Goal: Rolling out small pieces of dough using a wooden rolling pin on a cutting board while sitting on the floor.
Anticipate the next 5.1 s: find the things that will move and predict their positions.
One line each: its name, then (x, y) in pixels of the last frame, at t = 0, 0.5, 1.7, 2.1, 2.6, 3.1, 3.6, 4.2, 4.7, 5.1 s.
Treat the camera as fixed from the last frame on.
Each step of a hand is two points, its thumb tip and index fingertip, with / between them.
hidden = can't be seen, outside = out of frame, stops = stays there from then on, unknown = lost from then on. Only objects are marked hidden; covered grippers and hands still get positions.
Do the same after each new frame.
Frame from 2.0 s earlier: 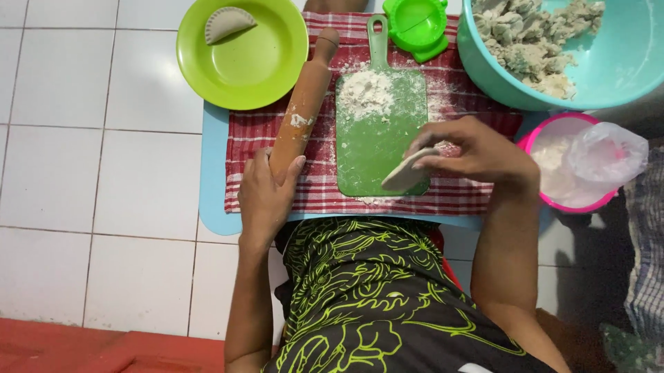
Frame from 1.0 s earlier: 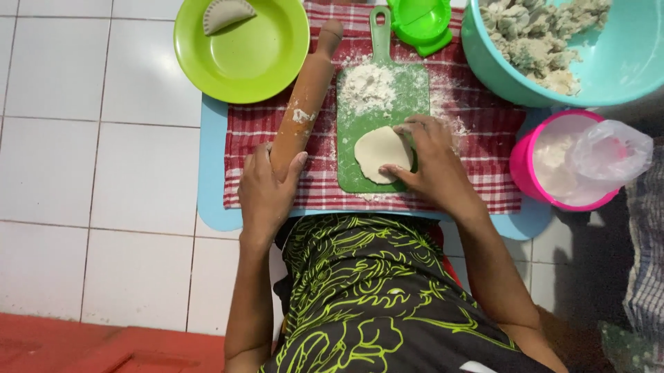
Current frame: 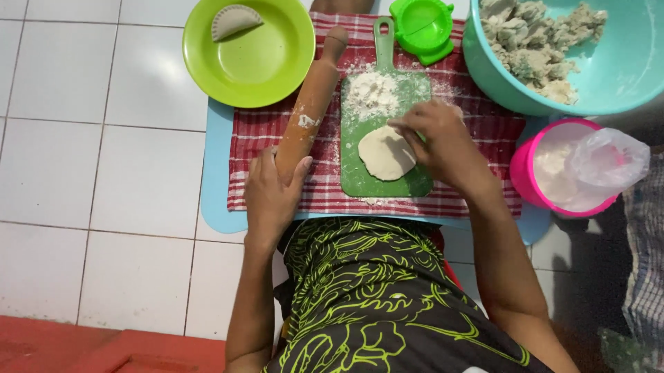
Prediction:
wooden rolling pin: (306, 116) (306, 119) (296, 116) (318, 109) (384, 172) (378, 147) (381, 119) (388, 144) (388, 173) (395, 171)
left hand: (310, 161)/(282, 155) (309, 164)/(281, 157) (301, 163)/(278, 158) (315, 157)/(285, 140) (337, 190)/(345, 157) (348, 125)/(329, 123) (351, 81)/(331, 98) (351, 119)/(336, 123) (359, 176)/(339, 159) (368, 189)/(349, 157)
right hand: (400, 130)/(398, 135) (392, 196)/(394, 152) (368, 186)/(377, 140) (438, 175)/(447, 144) (420, 186)/(427, 157) (422, 131)/(434, 128) (429, 77)/(430, 77) (423, 139)/(426, 103) (414, 191)/(430, 154) (422, 188)/(439, 151)

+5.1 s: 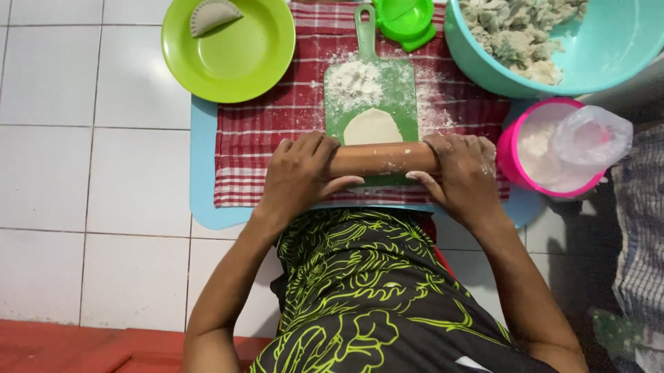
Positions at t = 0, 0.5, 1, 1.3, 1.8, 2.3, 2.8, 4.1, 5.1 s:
wooden rolling pin: (382, 159) (382, 144) (377, 102) (379, 109) (384, 150) (387, 160) (378, 107) (389, 155) (337, 104)
left hand: (355, 177)/(335, 145) (354, 154)/(335, 138) (328, 49)/(323, 72) (336, 70)/(325, 89) (356, 154)/(341, 130) (355, 175)/(342, 151) (339, 73)/(326, 77) (360, 174)/(347, 139) (320, 141)/(288, 124)
right hand: (410, 174)/(425, 136) (412, 143)/(432, 129) (432, 46)/(428, 64) (429, 66)/(432, 75) (420, 151)/(426, 121) (414, 171)/(433, 143) (424, 67)/(431, 82) (420, 169)/(428, 133) (384, 124)/(393, 103)

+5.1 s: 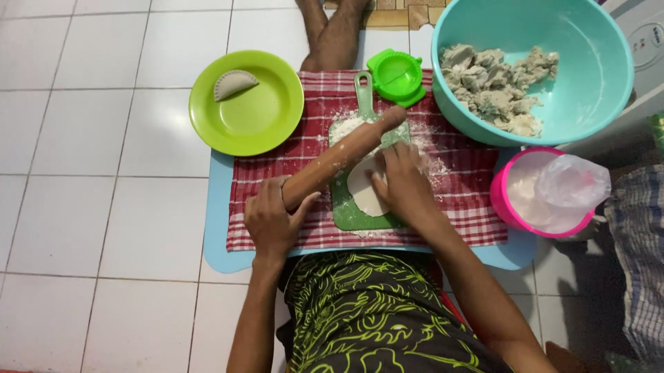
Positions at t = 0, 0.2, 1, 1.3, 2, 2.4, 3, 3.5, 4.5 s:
wooden rolling pin: (332, 163) (329, 160) (327, 161) (325, 162) (323, 158) (323, 158) (322, 158) (322, 158) (317, 155)
flat round piece of dough: (373, 186) (373, 186) (370, 190) (370, 190) (371, 191) (371, 192) (372, 193) (377, 206) (372, 197)
right hand: (376, 177)/(382, 158) (374, 176)/(379, 163) (372, 169)/(374, 162) (373, 171)/(377, 162) (369, 173)/(369, 168) (364, 180)/(368, 172) (376, 186)/(369, 178) (391, 205)/(383, 199) (387, 207)/(383, 171)

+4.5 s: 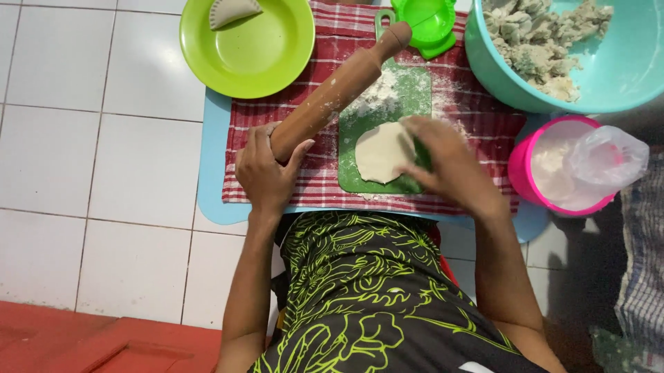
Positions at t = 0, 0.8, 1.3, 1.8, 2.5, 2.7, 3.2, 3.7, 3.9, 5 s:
wooden rolling pin: (327, 102) (327, 104) (325, 105) (342, 110) (385, 170) (388, 153) (392, 103) (394, 132) (394, 155) (388, 150)
left hand: (312, 143)/(278, 129) (313, 145)/(279, 130) (310, 144)/(277, 129) (321, 149)/(288, 127) (361, 187)/(347, 155) (351, 136)/(339, 126) (351, 52)/(351, 19) (371, 106)/(352, 65) (368, 143)/(359, 107) (360, 145)/(343, 126)
right hand: (400, 166)/(400, 124) (364, 177)/(370, 144) (366, 176)/(365, 131) (386, 155)/(408, 118) (400, 183)/(423, 154) (411, 140)/(428, 128) (434, 46)/(434, 54) (414, 110)/(427, 78) (410, 150)/(420, 115) (404, 141)/(422, 116)

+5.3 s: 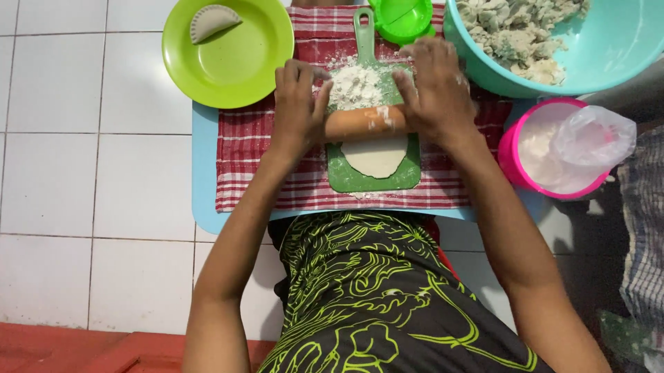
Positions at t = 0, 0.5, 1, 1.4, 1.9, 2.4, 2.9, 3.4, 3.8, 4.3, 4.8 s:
wooden rolling pin: (376, 121) (375, 113) (381, 157) (383, 176) (380, 141) (379, 97) (382, 158) (382, 173) (319, 116) (322, 112) (321, 111)
left hand: (327, 81)/(324, 79) (330, 69)/(323, 77) (355, 164)/(338, 140) (357, 193)/(340, 168) (345, 126)/(325, 128) (335, 33)/(323, 42) (354, 168)/(340, 142) (356, 196)/(351, 158) (313, 155)/(281, 134) stops
right hand: (398, 68)/(406, 53) (396, 60)/(407, 44) (390, 161)/(403, 122) (394, 191)/(404, 164) (402, 127)/(417, 123) (413, 28)/(415, 44) (392, 170)/(401, 132) (394, 186)/(397, 156) (383, 136)/(403, 100) (367, 129)/(376, 118) (376, 122)/(381, 116)

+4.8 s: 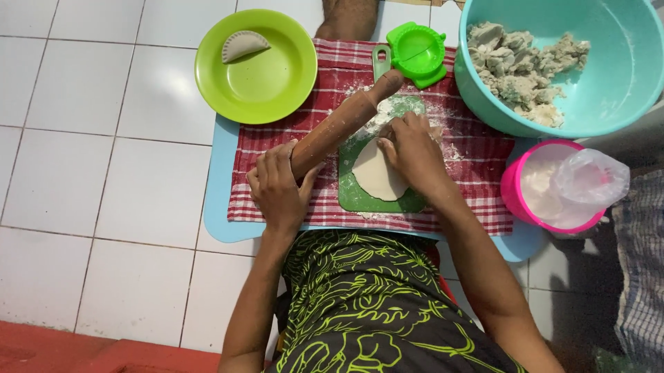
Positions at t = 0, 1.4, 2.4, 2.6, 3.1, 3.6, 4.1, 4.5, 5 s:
wooden rolling pin: (335, 130) (333, 129) (331, 130) (327, 127) (323, 128) (325, 130) (383, 194) (387, 180) (389, 141)
flat round piece of dough: (382, 169) (383, 173) (396, 171) (432, 147) (376, 169) stops
left hand: (321, 168)/(296, 144) (320, 166)/(295, 144) (318, 167)/(293, 142) (316, 164)/(287, 139) (315, 164)/(287, 141) (313, 167)/(287, 144) (343, 185)/(330, 164) (359, 165)/(350, 153) (355, 90)/(343, 76)
right hand: (385, 144)/(389, 138) (393, 153)/(385, 152) (412, 163)/(403, 158) (442, 147)/(441, 127) (409, 161)/(410, 147) (393, 161)/(404, 146) (424, 161)/(433, 149) (408, 171)/(419, 154) (421, 92)/(426, 95)

